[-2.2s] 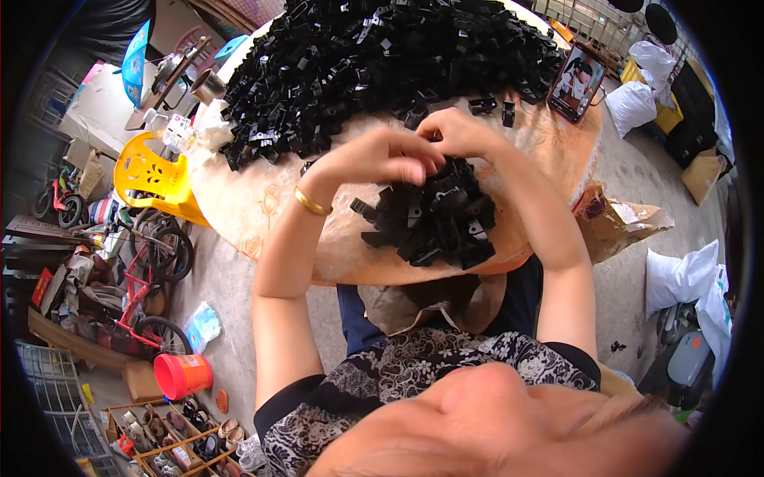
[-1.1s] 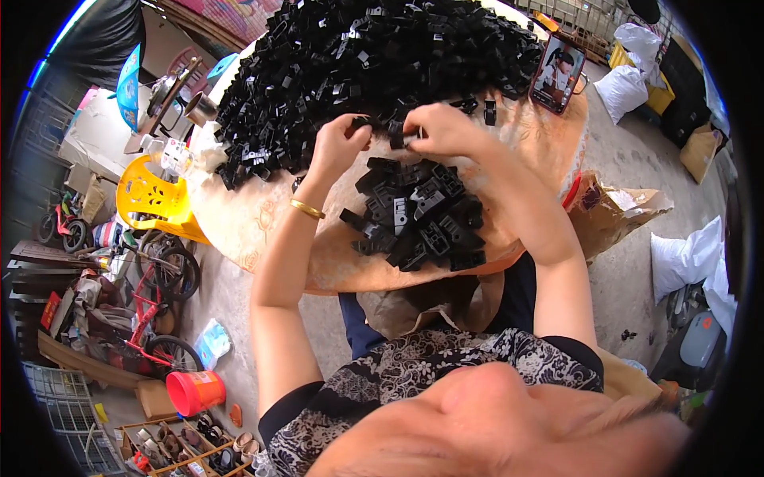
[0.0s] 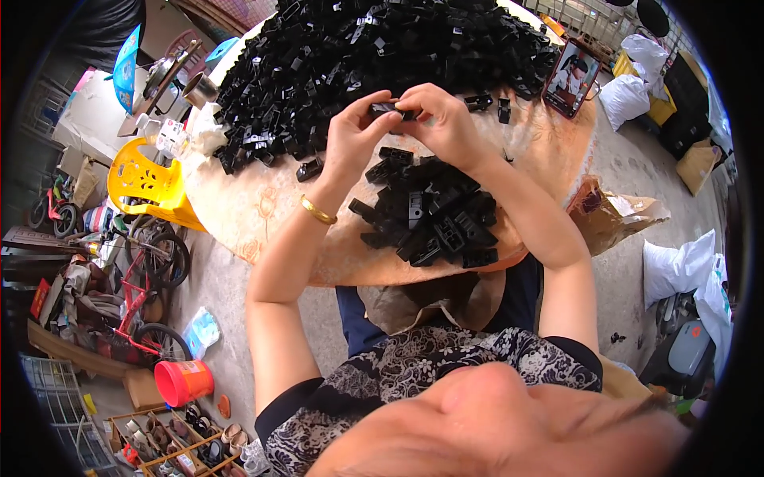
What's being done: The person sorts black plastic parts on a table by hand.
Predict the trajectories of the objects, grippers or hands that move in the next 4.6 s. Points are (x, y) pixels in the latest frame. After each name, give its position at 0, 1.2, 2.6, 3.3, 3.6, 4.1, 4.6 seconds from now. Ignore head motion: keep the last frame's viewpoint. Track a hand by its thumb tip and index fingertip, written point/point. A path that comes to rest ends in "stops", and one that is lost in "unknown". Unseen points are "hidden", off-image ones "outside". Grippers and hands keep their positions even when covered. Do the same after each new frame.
black plastic clip: hidden (407, 110) (385, 105) (400, 131) hidden hidden hidden
black plastic clip: hidden hidden hidden (406, 105) (413, 111) (394, 97) (388, 106)
left hand: (392, 112)/(389, 97) (370, 113)/(373, 99) (392, 115)/(381, 87) (405, 140)/(404, 124) (389, 125)/(383, 116) (390, 113)/(380, 104) (393, 113)/(381, 93)
right hand: (400, 122)/(398, 95) (409, 120)/(407, 100) (409, 124)/(400, 102) (420, 104)/(402, 91) (413, 119)/(408, 107) (407, 98)/(404, 87) (399, 120)/(393, 89)

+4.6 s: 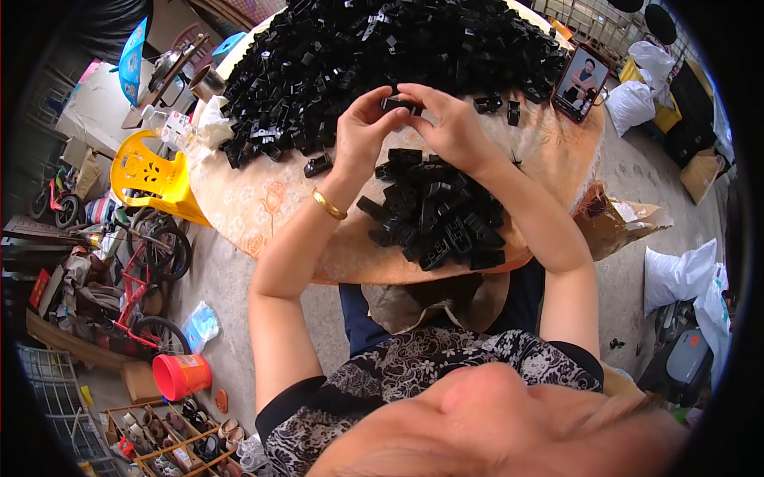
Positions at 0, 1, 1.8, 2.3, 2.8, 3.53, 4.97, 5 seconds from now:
black plastic clip: hidden (438, 110) (412, 108) (406, 111) hidden hidden hidden hidden
black plastic clip: (487, 104) (487, 104) (487, 104) (487, 104) (484, 105) (430, 124) (410, 101) (410, 101)
left hand: (404, 111)/(393, 90) (390, 120)/(395, 102) (410, 115)/(398, 90) (408, 122)/(403, 87) (385, 104)/(391, 98) (385, 109)/(380, 94) (407, 112)/(406, 101) (407, 112)/(405, 101)
right hand: (410, 118)/(406, 86) (432, 110)/(429, 99) (419, 118)/(408, 93) (415, 119)/(411, 117) (494, 108)/(484, 96) (430, 137)/(418, 118) (420, 110)/(416, 85) (421, 110)/(416, 85)

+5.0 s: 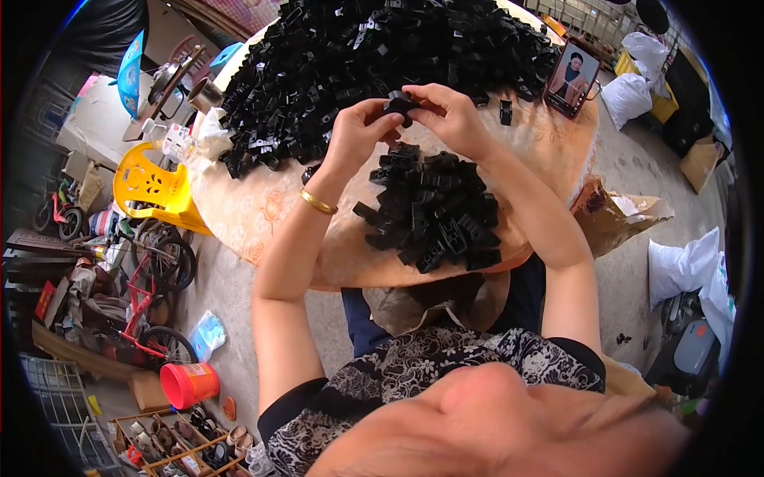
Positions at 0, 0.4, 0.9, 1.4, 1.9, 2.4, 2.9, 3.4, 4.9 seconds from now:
black plastic clip: hidden hidden hidden hidden (403, 129) (401, 120) (399, 129) (394, 112) hidden
left hand: (398, 117)/(397, 107) (394, 111)/(392, 96) (408, 123)/(402, 94) (379, 128)/(372, 117) (399, 137)/(412, 107) (378, 100)/(408, 111) (395, 111)/(410, 118) (395, 118)/(396, 104) (394, 121)/(393, 103)
right hand: (411, 114)/(406, 90) (411, 117)/(405, 95) (446, 88)/(445, 73) (438, 96)/(432, 93) (421, 141)/(404, 133) (417, 119)/(399, 98) (409, 131)/(392, 100) (416, 102)/(411, 68) (411, 97)/(404, 91)

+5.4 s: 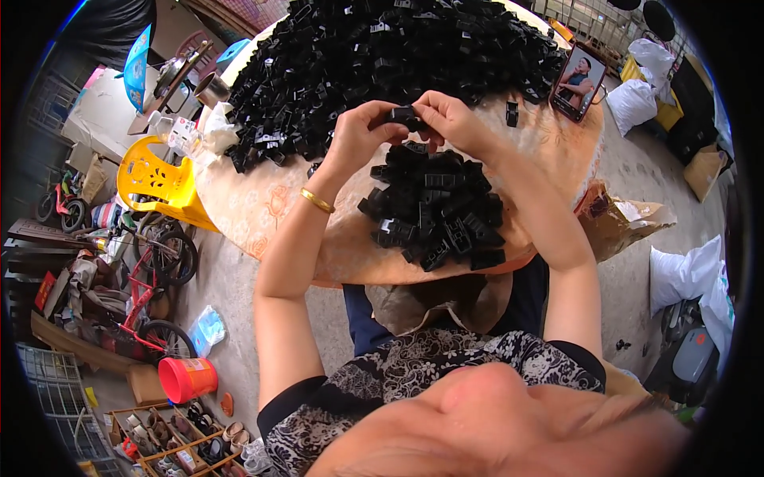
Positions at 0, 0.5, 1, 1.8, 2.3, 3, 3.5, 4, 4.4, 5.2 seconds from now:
small pile of black plastic parts: (434, 206) (434, 206) (434, 206) (434, 206) (434, 206) (439, 211) (432, 202) (419, 218) (401, 210) (434, 252)
brown paper sack: (438, 303) (438, 303) (438, 303) (438, 303) (438, 303) (438, 303) (435, 298) (441, 296) (427, 291) (444, 289)
left hand: (399, 124)/(401, 109) (401, 117)/(399, 98) (427, 125)/(434, 124) (412, 104)/(409, 95) (418, 105)/(415, 89) (393, 174)/(391, 144) (458, 328)/(457, 328) (463, 338)/(461, 335) stops
right hand: (415, 111)/(412, 121) (412, 115)/(406, 106) (452, 103)/(445, 85) (424, 106)/(418, 86) (412, 116)/(415, 78) (430, 155)/(420, 142) (436, 158)/(432, 153) (456, 227)/(455, 206) (448, 323)/(450, 307) (391, 260)/(389, 242)

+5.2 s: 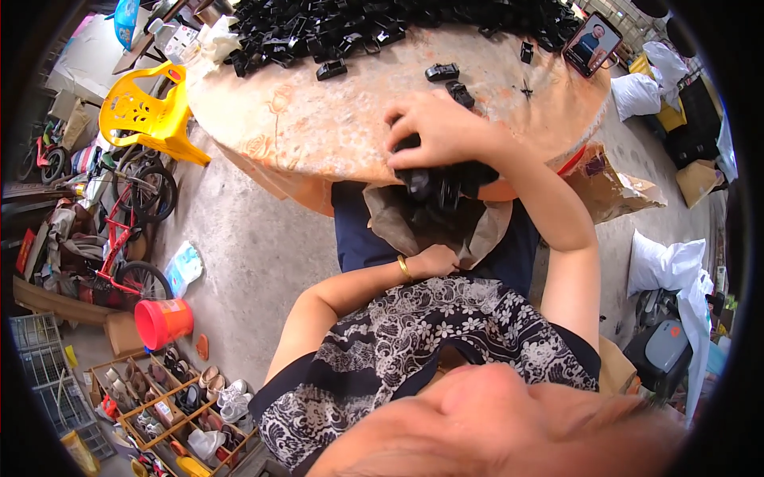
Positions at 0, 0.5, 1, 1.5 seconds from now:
small pile of black plastic parts: (444, 165) (461, 147) hidden hidden
right hand: (400, 165)/(398, 150) (434, 80)/(434, 59) (442, 200)/(439, 182) (442, 148)/(440, 137)

